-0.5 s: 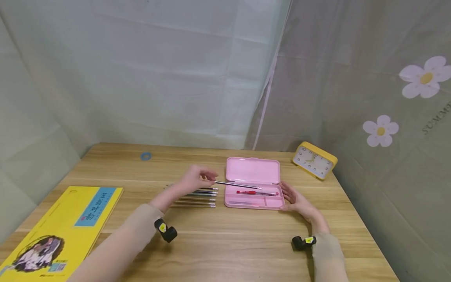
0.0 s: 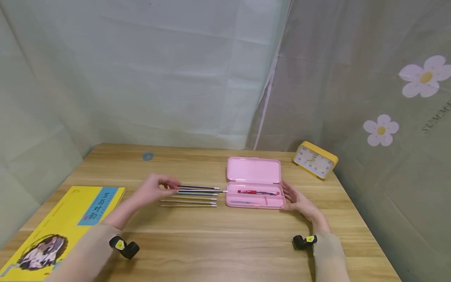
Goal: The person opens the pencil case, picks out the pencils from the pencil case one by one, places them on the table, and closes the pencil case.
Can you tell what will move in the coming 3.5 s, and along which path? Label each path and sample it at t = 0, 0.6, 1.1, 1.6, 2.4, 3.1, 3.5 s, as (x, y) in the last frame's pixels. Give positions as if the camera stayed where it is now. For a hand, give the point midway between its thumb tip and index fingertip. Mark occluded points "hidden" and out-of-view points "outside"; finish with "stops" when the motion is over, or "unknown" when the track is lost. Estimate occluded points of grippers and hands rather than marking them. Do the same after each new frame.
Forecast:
dark striped pencil: (199, 190) (191, 205) (189, 210) stops
left hand: (171, 189) (164, 203) (163, 209) (166, 208) (207, 160) (221, 161) unknown

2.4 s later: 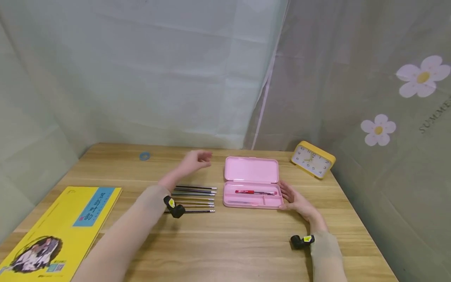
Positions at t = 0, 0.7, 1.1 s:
left hand: (204, 160) (219, 161) unknown

